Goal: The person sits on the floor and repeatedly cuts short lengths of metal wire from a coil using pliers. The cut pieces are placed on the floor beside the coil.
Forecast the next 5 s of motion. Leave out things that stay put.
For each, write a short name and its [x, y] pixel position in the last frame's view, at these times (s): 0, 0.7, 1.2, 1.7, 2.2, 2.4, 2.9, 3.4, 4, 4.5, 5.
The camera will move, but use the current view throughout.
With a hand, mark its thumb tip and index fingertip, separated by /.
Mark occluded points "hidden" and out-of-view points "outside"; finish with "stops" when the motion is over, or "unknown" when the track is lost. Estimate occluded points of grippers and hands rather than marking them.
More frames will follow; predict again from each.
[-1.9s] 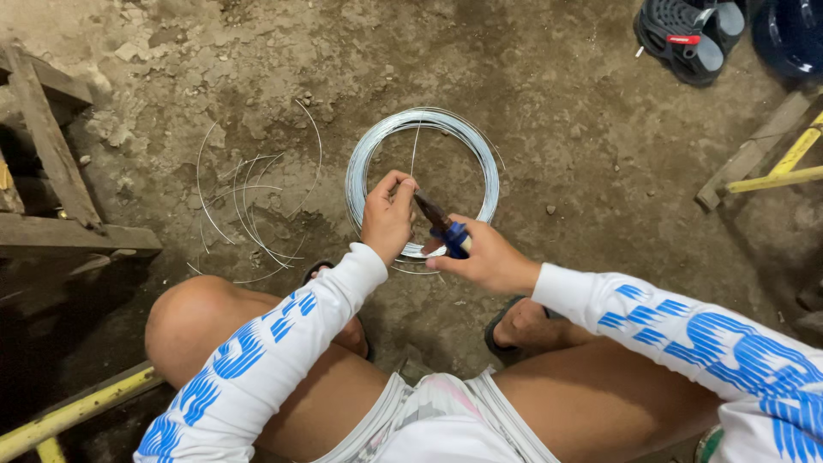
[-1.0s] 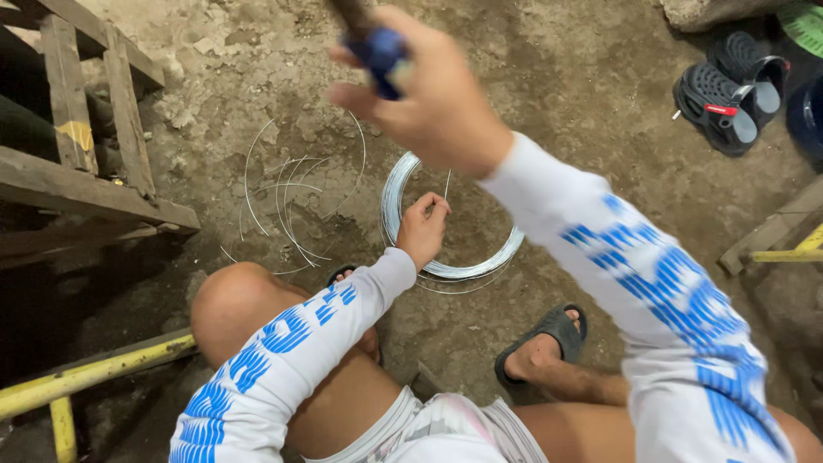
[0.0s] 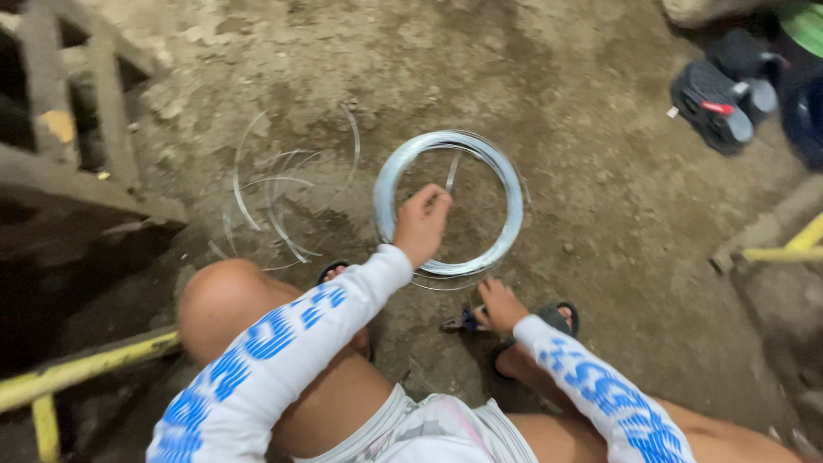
blue-handled pliers: [468, 322] [485, 319] stops
short length of wire: [451, 174] [439, 168] [439, 157] [441, 155] [435, 166] [427, 210] [416, 276] [413, 266] [431, 197] [458, 87] [444, 77]
left hand: [447, 196]/[449, 201] [432, 192]/[433, 204] [429, 175]/[430, 188] [429, 177]/[428, 191] [428, 168]/[436, 172] [440, 222]/[422, 203] [486, 290]/[472, 279] [469, 268]/[467, 271] [482, 246]/[469, 241] [455, 75]/[478, 97] [417, 51]/[462, 67]
right hand: [474, 311]/[479, 287] [512, 223]/[512, 226] [525, 230]/[514, 230] [516, 231]/[509, 224] [524, 230]/[518, 232] [525, 229]/[519, 230] [533, 225]/[533, 225] [596, 214]/[586, 210] [617, 191]/[605, 186] [500, 172]/[496, 166] [493, 175]/[489, 181]

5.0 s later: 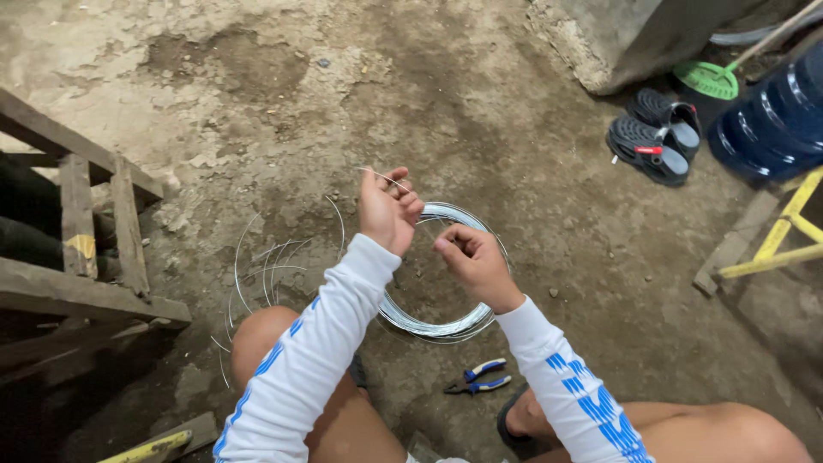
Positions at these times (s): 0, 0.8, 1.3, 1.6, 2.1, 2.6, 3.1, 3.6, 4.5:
short length of wire: [390, 180] [391, 186] [378, 183] [361, 174] [334, 159] [360, 170] [457, 212] [449, 217] [375, 197]
left hand: [366, 166]/[401, 171] [398, 191]/[401, 193] [372, 180]/[377, 183] [352, 169]/[356, 171] [322, 157]/[326, 159] [343, 165]/[345, 168] [459, 215]/[462, 215] [456, 229]/[460, 228] [368, 195]/[371, 195]
right hand: [440, 244]/[439, 250] [450, 229]/[442, 227] [437, 247]/[430, 241] [442, 254]/[436, 249] [461, 265]/[456, 260] [489, 236]/[479, 225] [490, 242]/[483, 238] [494, 287]/[488, 283] [468, 303]/[461, 301]

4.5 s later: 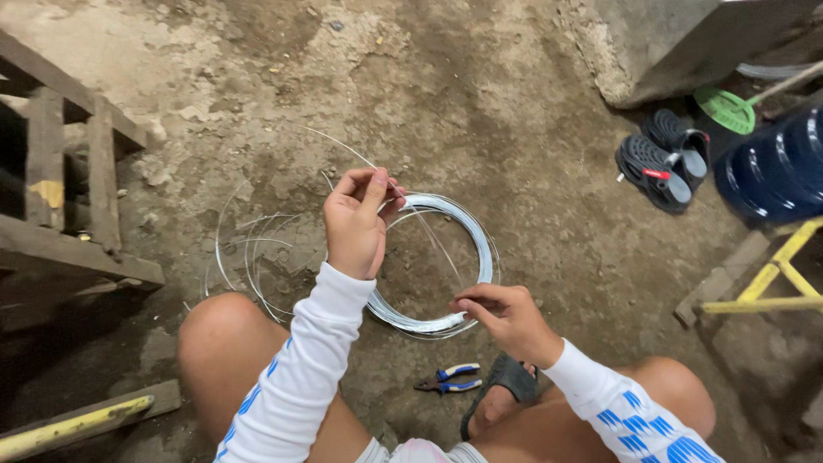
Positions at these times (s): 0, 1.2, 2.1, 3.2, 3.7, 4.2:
short length of wire: [386, 180] [434, 193] [472, 229] [471, 240] [474, 244] [477, 244]
left hand: [379, 176]/[381, 177] [423, 191]/[425, 190] [453, 214]/[454, 215] [449, 224]/[428, 197] [456, 231]/[442, 212] [459, 233]/[455, 222]
right hand: [466, 305]/[458, 301] [495, 264]/[494, 248] [495, 256]/[485, 237] [488, 264]/[485, 260] stops

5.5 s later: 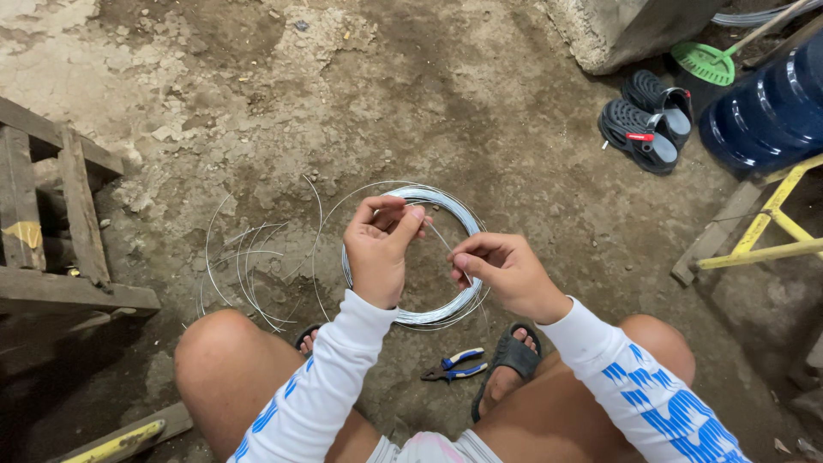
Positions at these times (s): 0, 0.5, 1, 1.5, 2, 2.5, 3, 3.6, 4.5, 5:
left hand: [415, 212]/[404, 201] [392, 200]/[382, 190] [388, 198]/[378, 193] [425, 221]/[428, 219] [442, 230]/[442, 239] [411, 207]/[413, 216] [449, 237]/[449, 243] [427, 219]/[431, 226] [406, 207]/[407, 214] [439, 233]/[442, 238]
right hand: [461, 261]/[453, 261] [454, 273]/[447, 278] [454, 275]/[451, 282] [462, 258]/[458, 266] [460, 256]/[455, 261] [456, 264]/[452, 270] [459, 254]/[453, 261] [459, 253]/[453, 260] [450, 264]/[445, 269] [457, 257]/[452, 263]

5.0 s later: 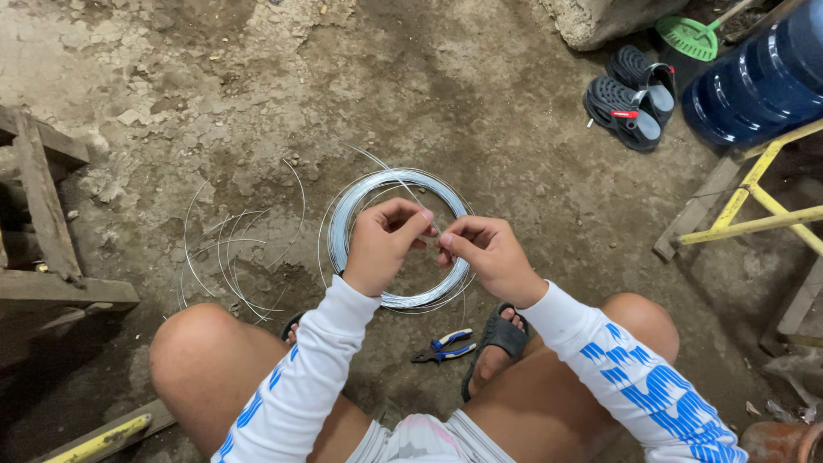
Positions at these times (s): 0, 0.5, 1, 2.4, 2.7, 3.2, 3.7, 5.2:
blue-handled pliers: [444, 350] [444, 350] [444, 350] [444, 350] [444, 350] [447, 352] [465, 397] [449, 296]
short length of wire: [430, 221] [425, 220] [426, 233] [408, 272] [404, 272] [400, 270] [399, 265] [423, 274]
left hand: [427, 215]/[430, 220] [401, 197]/[406, 203] [425, 231]/[414, 221] [424, 275]/[413, 275] [419, 272]/[412, 272] [414, 270]/[403, 270] [409, 264]/[399, 263] [433, 272]/[424, 275]
right hand: [446, 239]/[441, 245] [444, 241]/[438, 248] [439, 247]/[435, 253] [429, 280]/[427, 283] [480, 246]/[475, 243] [463, 356]/[450, 333] [483, 402]/[476, 401] [452, 325]/[437, 297]

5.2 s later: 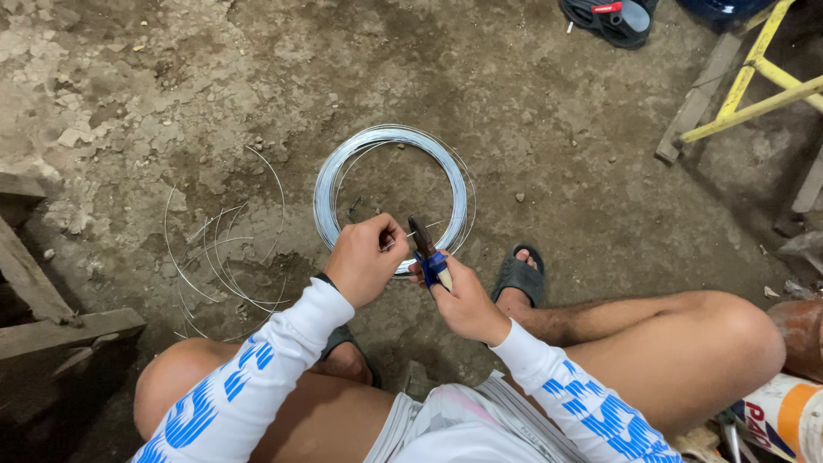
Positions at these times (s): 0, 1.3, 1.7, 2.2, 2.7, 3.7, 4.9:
blue-handled pliers: [428, 256] [428, 257] [438, 250] [455, 241] [442, 252] [432, 267] [430, 267]
short length of wire: [392, 240] [394, 243] [392, 241] [392, 231] [379, 221] [401, 245] [399, 246]
left hand: [402, 237]/[394, 241] [405, 242]/[398, 244] [407, 240]/[402, 242] [400, 232]/[402, 238] [399, 219]/[381, 224] [422, 248]/[421, 252] [415, 243]/[413, 250]
right hand: [436, 286]/[416, 260] [430, 283]/[420, 272] [430, 269]/[430, 264] [443, 259]/[441, 258] [434, 270]/[433, 264] [435, 287]/[434, 274] [441, 287]/[432, 260]

